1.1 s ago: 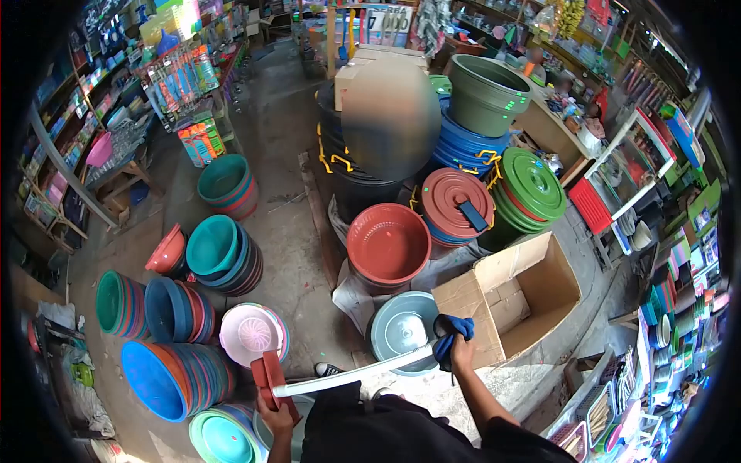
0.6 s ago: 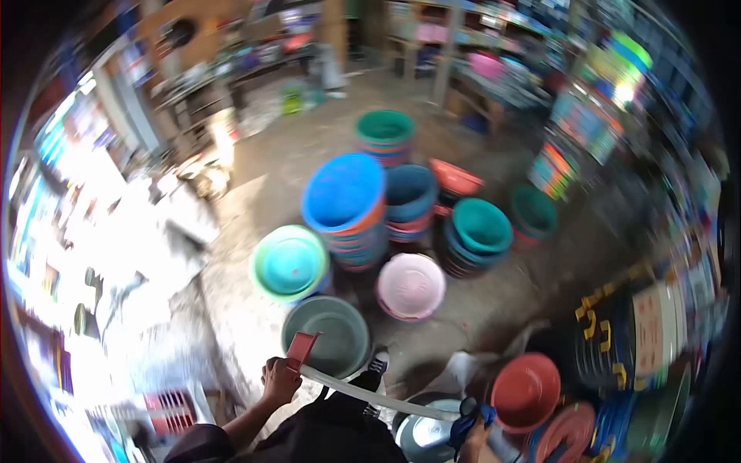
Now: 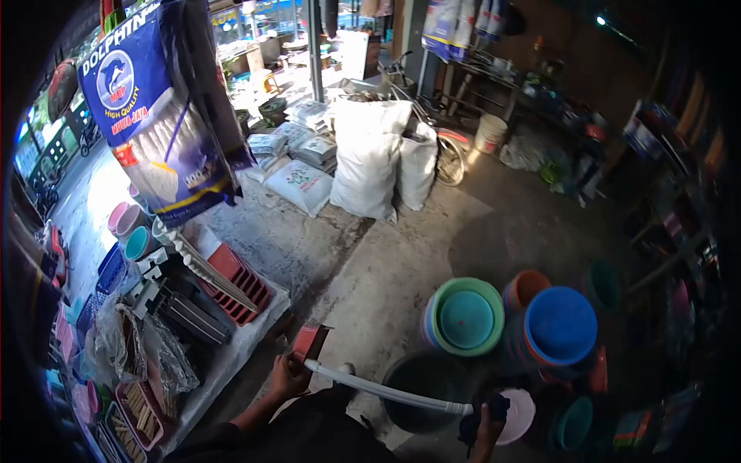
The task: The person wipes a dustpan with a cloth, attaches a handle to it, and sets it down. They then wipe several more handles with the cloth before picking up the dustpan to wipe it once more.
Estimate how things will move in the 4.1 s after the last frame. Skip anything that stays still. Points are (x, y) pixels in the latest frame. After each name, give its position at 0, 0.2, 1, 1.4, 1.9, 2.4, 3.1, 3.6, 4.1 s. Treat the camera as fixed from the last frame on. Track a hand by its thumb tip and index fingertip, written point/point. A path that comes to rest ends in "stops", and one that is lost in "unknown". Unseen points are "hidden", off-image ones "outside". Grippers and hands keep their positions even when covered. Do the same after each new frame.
red dustpan with white handle: (357, 382) (344, 342) (321, 243) (260, 245) (206, 243) (213, 263) (212, 267) (212, 267) hidden
blue cloth: (484, 417) (473, 342) (384, 112) (248, 122) (166, 176) (161, 214) (252, 224) (413, 291) (418, 462)
left hand: (306, 371)/(295, 356) (289, 315)/(281, 308) (288, 226)/(278, 230) (253, 232)/(243, 240) (176, 209)/(157, 204) (172, 215)/(156, 216) (257, 225)/(255, 236) (434, 282)/(439, 290) (449, 415)/(444, 426)
right hand: (482, 408)/(491, 398) (476, 335)/(482, 330) (383, 122)/(378, 113) (245, 126)/(238, 121) (170, 177)/(158, 175) (162, 213)/(152, 216) (255, 206)/(240, 221) (397, 299)/(400, 314) (399, 441)/(406, 450)

